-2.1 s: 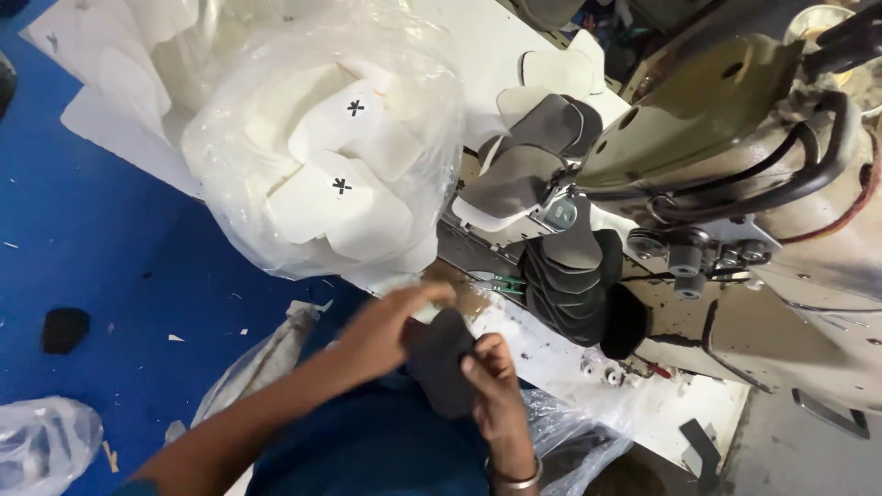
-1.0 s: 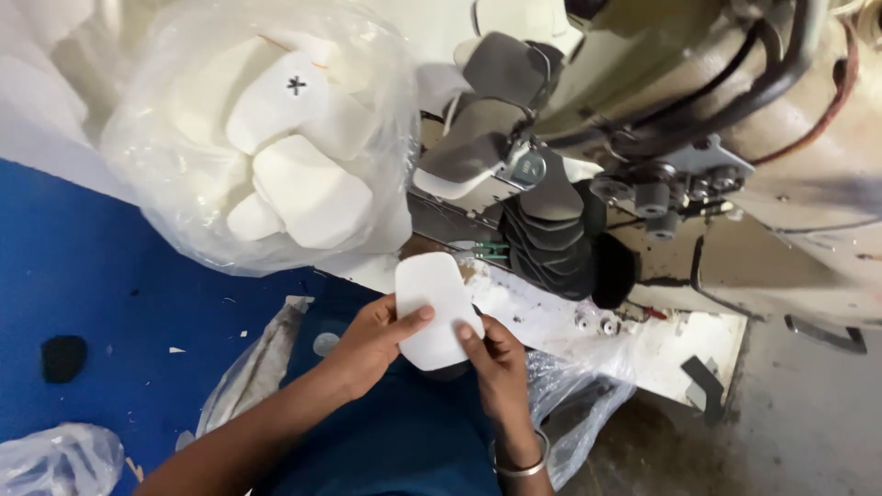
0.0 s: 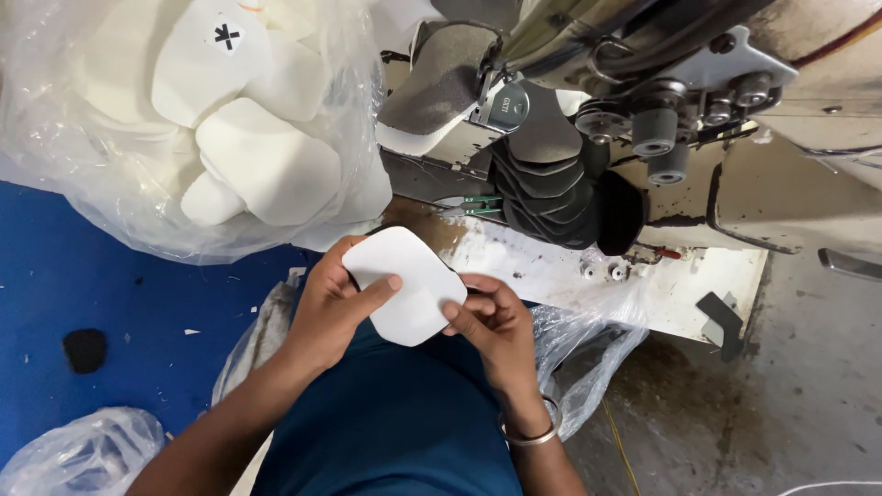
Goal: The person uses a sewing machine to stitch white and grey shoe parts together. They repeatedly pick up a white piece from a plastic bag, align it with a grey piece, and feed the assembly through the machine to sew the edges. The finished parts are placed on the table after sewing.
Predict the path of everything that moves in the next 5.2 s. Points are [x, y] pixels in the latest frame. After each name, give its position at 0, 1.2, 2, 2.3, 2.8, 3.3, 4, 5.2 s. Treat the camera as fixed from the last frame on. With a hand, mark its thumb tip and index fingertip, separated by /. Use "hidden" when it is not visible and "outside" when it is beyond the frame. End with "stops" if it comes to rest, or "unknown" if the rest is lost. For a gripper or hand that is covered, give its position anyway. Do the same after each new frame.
white shoe piece: [402, 285] [437, 228] [437, 32] [439, 33] [410, 26] [424, 55] [428, 66] [449, 30]
left hand: [395, 280]/[391, 251] [456, 270]/[466, 244] [439, 99]/[465, 47] [426, 101]/[462, 47] [450, 115]/[444, 39] [462, 117]/[454, 74] [467, 133]/[449, 85] [458, 113]/[458, 66]
right hand: [452, 308]/[461, 285] [490, 268]/[491, 257] [804, 234]/[838, 242] [770, 256]/[826, 263] [478, 247]/[483, 247] [491, 244]/[498, 248] [494, 244]/[502, 247] [619, 161]/[644, 147]

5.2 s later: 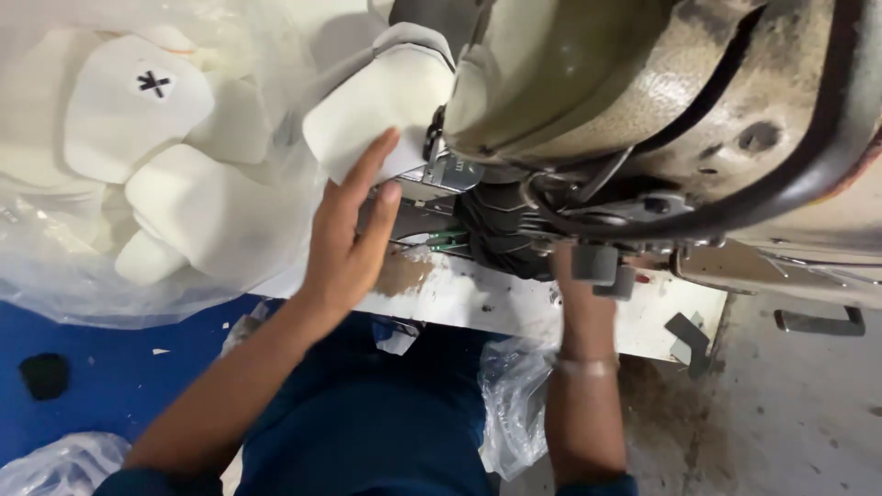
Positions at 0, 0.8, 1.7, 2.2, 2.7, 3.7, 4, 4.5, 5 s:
white shoe piece: [375, 117] [364, 141] stops
white shoe piece: [200, 209] [211, 223] [219, 305] [379, 361] [369, 370] [339, 312] [338, 311] [346, 317] [412, 328]
grey shoe piece: hidden [465, 314] [411, 351] [424, 346] [407, 353] [370, 368] [370, 372] [367, 382] [372, 357]
left hand: [397, 189]/[397, 138] [238, 224]/[130, 183] [149, 286]/[126, 267] [363, 353]/[378, 333] [361, 361]/[354, 311] [357, 357]/[369, 327] [349, 353]/[357, 321] [340, 367]/[273, 332] [352, 362]/[340, 349]
right hand: [581, 213]/[606, 198] [481, 322]/[513, 280] [431, 362]/[430, 332] [410, 375]/[405, 356] [415, 369]/[417, 362] [415, 385]/[426, 344] [416, 381]/[420, 346] [419, 380]/[421, 347] [420, 390]/[423, 358]

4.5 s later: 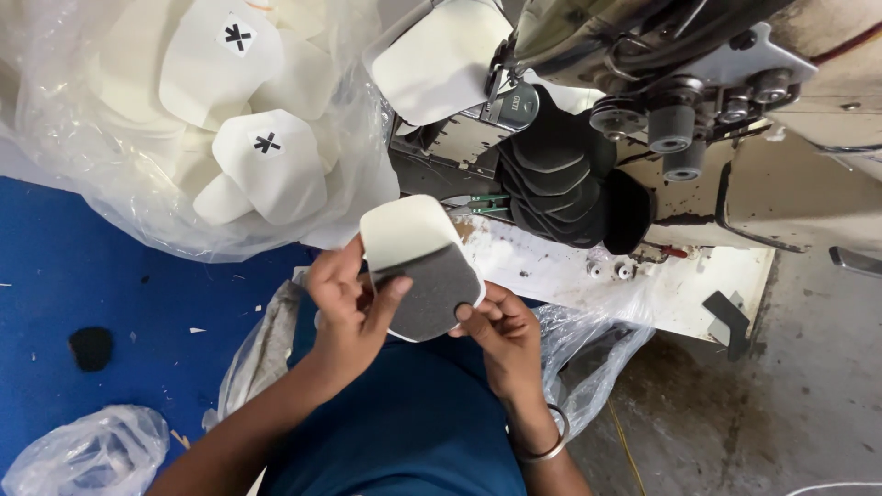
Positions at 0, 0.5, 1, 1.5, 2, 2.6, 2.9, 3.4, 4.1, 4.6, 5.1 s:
white shoe piece: [409, 229] [467, 248] [420, 199] [429, 137] outside [482, 108] [469, 112] [475, 123] [353, 37] [379, 128] [442, 151]
grey shoe piece: [427, 289] [431, 273] [436, 262] [455, 189] [467, 41] [467, 15] [449, 24] [429, 47] [428, 38] [431, 61] [465, 64]
left hand: [400, 280]/[343, 237] [405, 285]/[394, 273] [419, 286]/[430, 245] [461, 236]/[472, 180] [454, 123]/[468, 60] [440, 90]/[486, 28] [447, 109]/[466, 35] [456, 128]/[449, 73] [467, 108]/[447, 52] [467, 132]/[459, 92] [516, 167]/[490, 95]
right hand: [464, 311]/[466, 283] [466, 319]/[469, 290] [469, 312]/[474, 282] [489, 245]/[494, 216] [679, 198]/[734, 191] [673, 277]/[659, 265] [514, 236]/[512, 248] [513, 234]/[510, 247] [509, 237]/[514, 248] [524, 240]/[525, 243] [783, 215]/[853, 243]

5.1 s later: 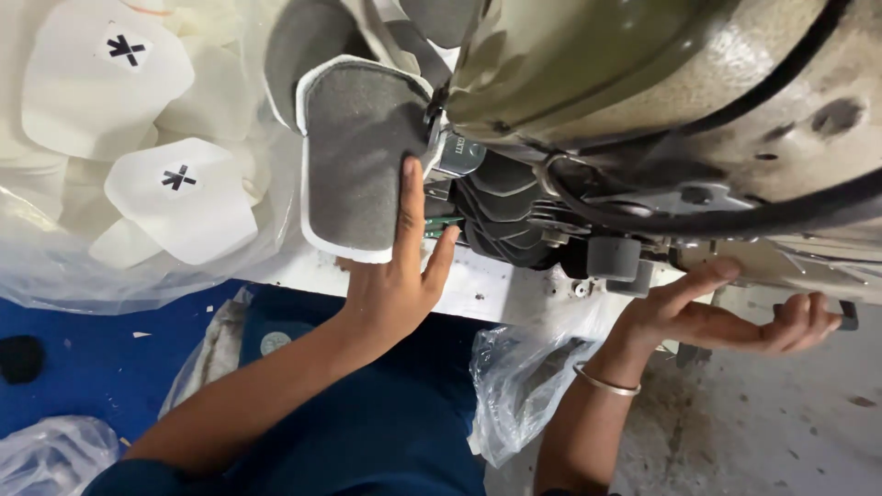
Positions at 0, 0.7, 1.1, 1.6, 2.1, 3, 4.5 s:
white shoe piece: [345, 251] [364, 206] [353, 199] [337, 220] stops
grey shoe piece: [362, 154] [393, 128] [386, 120] [368, 138] stops
white shoe piece: [183, 198] [183, 198] [183, 198] [183, 198] [194, 225] [378, 329] [371, 336]
grey shoe piece: hidden hidden hidden [542, 188] [441, 325] [403, 296] [359, 290]
left hand: [450, 231]/[409, 165] [371, 168]/[370, 142] [391, 180]/[385, 152] [401, 312]/[411, 295] [161, 239]/[78, 195] [365, 342]/[370, 319] [348, 347]/[345, 327]
right hand: [733, 265]/[800, 301] [677, 285]/[712, 275] [541, 188]/[548, 173] [568, 211]/[581, 188] [457, 348]/[474, 310] [411, 360]/[393, 343] [409, 372]/[416, 380]

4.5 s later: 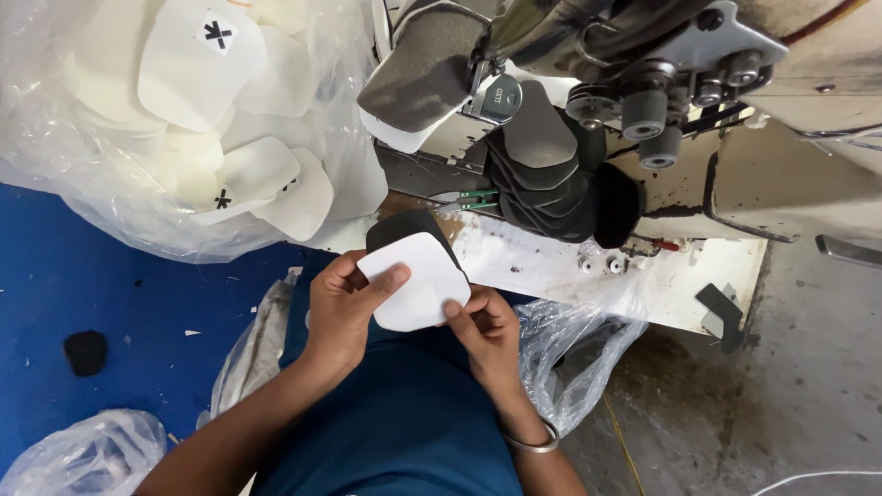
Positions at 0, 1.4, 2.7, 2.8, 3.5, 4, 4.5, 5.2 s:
white shoe piece: [413, 281] [426, 276] [438, 18] [434, 24] [410, 18] [422, 25] [413, 33] [449, 41]
grey shoe piece: [408, 227] [458, 250] hidden hidden hidden hidden hidden hidden
left hand: [400, 272]/[394, 261] [415, 314]/[409, 275] [427, 105]/[464, 44] [419, 106]/[460, 43] [440, 101]/[428, 32] [451, 101]/[442, 53] [444, 95]/[427, 55] [499, 156]/[451, 79]
right hand: [451, 307]/[457, 315] [458, 315]/[460, 283] [770, 234]/[794, 235] [765, 232]/[794, 233] [481, 242]/[486, 231] [485, 238]/[488, 237] [485, 240]/[488, 239] [763, 210]/[839, 234]

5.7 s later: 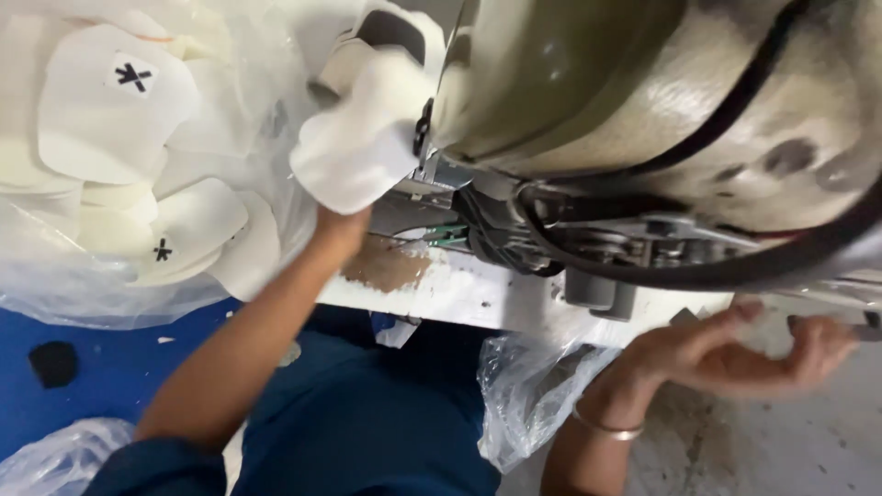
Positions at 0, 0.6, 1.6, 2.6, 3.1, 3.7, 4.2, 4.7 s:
white shoe piece: [248, 251] [248, 251] [386, 329] [368, 333] [369, 330] [376, 186] [377, 139] [366, 121]
grey shoe piece: hidden [485, 217] [395, 384] [388, 383] [379, 361] [377, 146] hidden hidden
left hand: [372, 165]/[367, 132] [349, 326]/[346, 301] [345, 355]/[359, 334] [345, 373]/[341, 327] [376, 404]/[388, 377] [396, 237]/[388, 176] [367, 205]/[397, 147] [367, 205]/[392, 132]
right hand: [744, 299]/[802, 315] [534, 189]/[540, 177] [417, 361]/[409, 343] [410, 376]/[420, 349] [415, 378]/[425, 355] [431, 230]/[439, 208] [753, 330]/[813, 340] [486, 312]/[497, 308]

